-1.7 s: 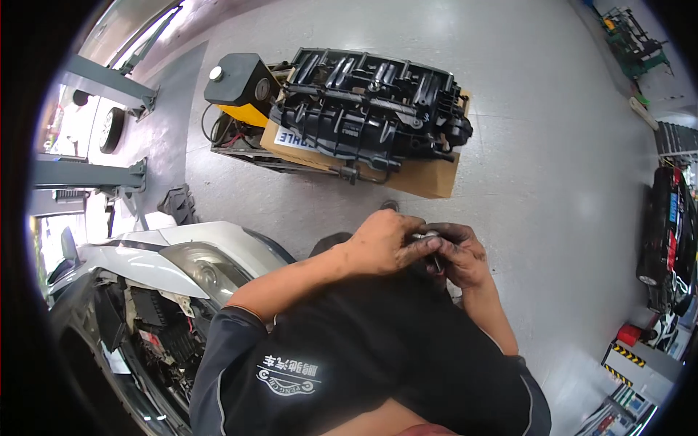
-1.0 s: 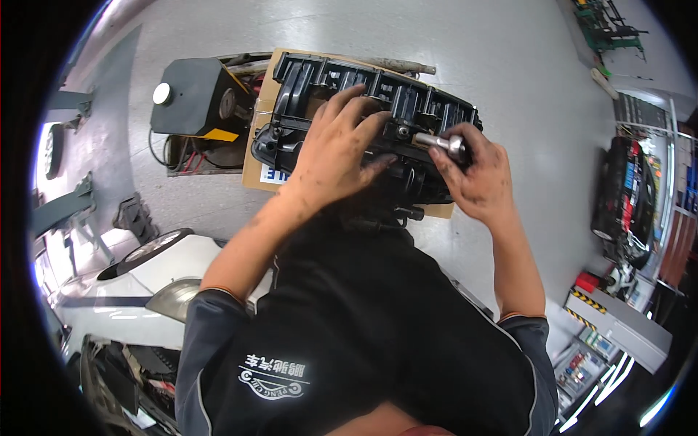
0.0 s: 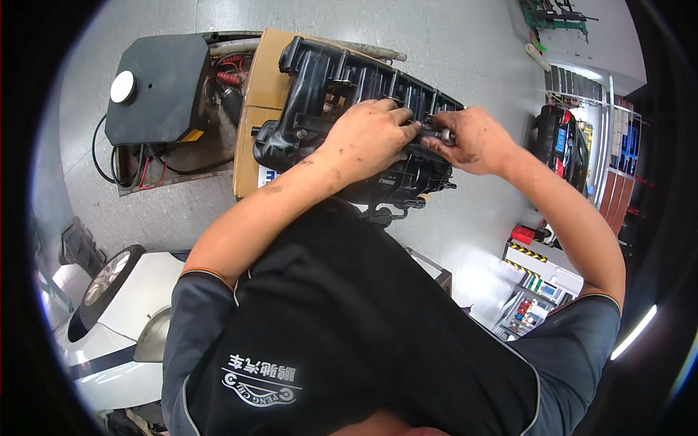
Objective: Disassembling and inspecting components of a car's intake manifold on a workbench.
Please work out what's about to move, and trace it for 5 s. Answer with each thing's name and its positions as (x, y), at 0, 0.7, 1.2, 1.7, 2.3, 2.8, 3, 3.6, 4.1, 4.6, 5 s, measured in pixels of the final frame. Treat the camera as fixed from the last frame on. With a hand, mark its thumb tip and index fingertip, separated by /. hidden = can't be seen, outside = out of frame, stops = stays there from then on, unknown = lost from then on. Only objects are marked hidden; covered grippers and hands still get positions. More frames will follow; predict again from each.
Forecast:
ratchet wrench with socket: (447, 135) (462, 138) (362, 130) (354, 89) (374, 113) (428, 284) (362, 312) (388, 319) (404, 299) (408, 293) (408, 293)
left hand: (400, 152)/(414, 126) (393, 158)/(409, 133) (310, 145)/(300, 111) (336, 154)/(312, 93) (328, 156)/(307, 98) (330, 215)/(335, 180) (378, 255)/(380, 240) (317, 204)/(324, 196) (380, 225)/(375, 218) (360, 239)/(352, 230) (339, 276)/(333, 266)
right hand: (440, 156)/(450, 143) (438, 142)/(455, 136) (339, 146)/(348, 123) (330, 120)/(333, 116) (368, 133)/(366, 120) (433, 274)/(423, 275) (371, 302)/(362, 301) (392, 316)/(387, 315) (402, 301)/(403, 299) (406, 328)/(408, 328) (401, 323)/(400, 323)

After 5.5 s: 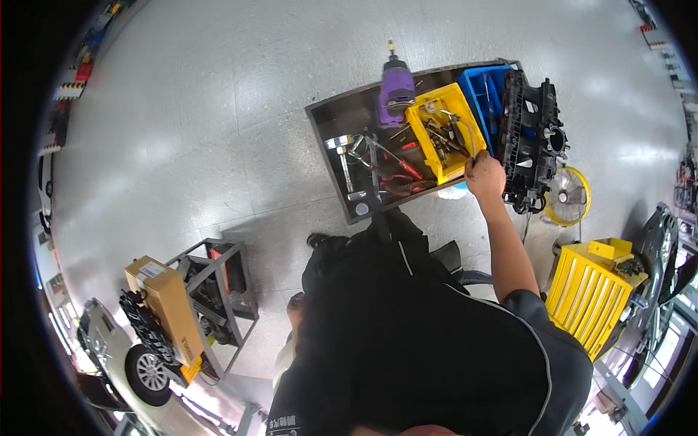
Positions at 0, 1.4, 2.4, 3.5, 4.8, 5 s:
black plastic intake manifold: (147, 327) (147, 327) (147, 327) (156, 318) (161, 324) (159, 326)
bent metal fuel pipe: (467, 131) (147, 331) (129, 339) (113, 273) (116, 281) (107, 288)
left hand: (303, 298)/(302, 295) (146, 326)/(147, 321) (134, 344)/(130, 342) (185, 340)/(170, 355) (189, 359)/(169, 363) (189, 362)/(169, 365)
right hand: (469, 160)/(479, 165) (154, 293)/(160, 291) (130, 311)/(131, 305) (123, 269)/(127, 268) (127, 276)/(132, 273) (123, 289)/(126, 288)

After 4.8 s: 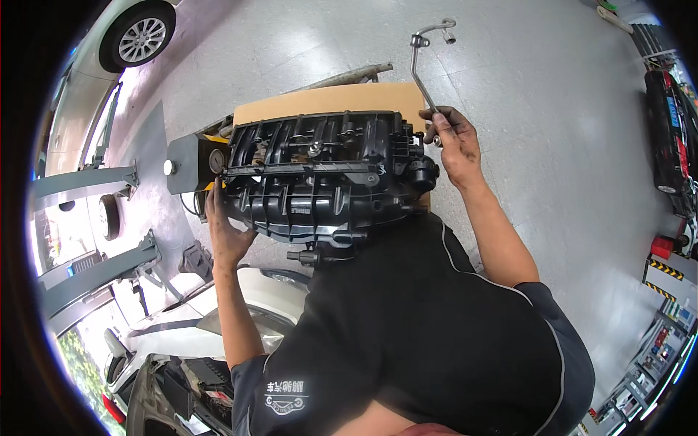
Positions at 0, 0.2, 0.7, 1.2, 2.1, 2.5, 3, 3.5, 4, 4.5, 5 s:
bent metal fuel pipe: (416, 74) (429, 66) (392, 65) (356, 88) (400, 98) (398, 99) (407, 117) (404, 131) (413, 125) (493, 93) (445, 111)
left hand: (253, 220)/(217, 178) (251, 226)/(214, 181) (293, 192)/(262, 127) (295, 136)/(262, 76) (346, 156)/(345, 138) (339, 157)/(348, 137) (336, 159)/(333, 125) (348, 128)/(343, 116) (355, 130)/(345, 115) (335, 142)/(332, 114) (379, 168)/(358, 103)
right hand: (435, 117)/(425, 118) (424, 118)/(414, 114) (358, 169)/(346, 162) (422, 195)/(379, 167) (431, 132)/(431, 124) (425, 131)/(423, 124) (432, 168)/(441, 158) (416, 199)/(427, 185) (417, 158)/(422, 140) (502, 70)/(490, 79) (476, 72)/(460, 102)

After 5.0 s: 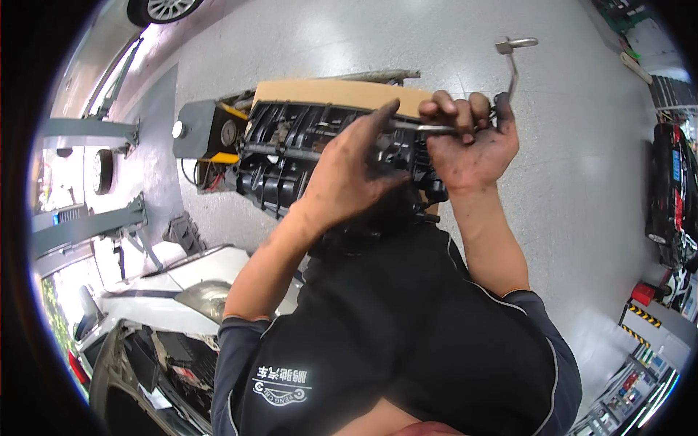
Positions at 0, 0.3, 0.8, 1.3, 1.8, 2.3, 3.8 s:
black plastic intake manifold: (336, 166) (336, 166) (336, 166) (336, 166) (341, 180) (346, 177) (338, 164)
bent metal fuel pipe: (474, 129) (456, 125) (455, 132) (437, 149) (435, 112) (451, 97) (502, 56)
left hand: (400, 170)/(394, 102) (376, 155)/(376, 115) (365, 130)/(368, 100) (304, 215)/(286, 192) (361, 260)/(307, 215) (371, 256)/(321, 209) (358, 250)/(306, 209)
right hand: (509, 98)/(491, 123) (503, 107)/(455, 81) (484, 122)/(471, 99) (456, 132)/(457, 128) (432, 85)/(426, 78) (446, 70)/(439, 67) (504, 31)/(480, 41)

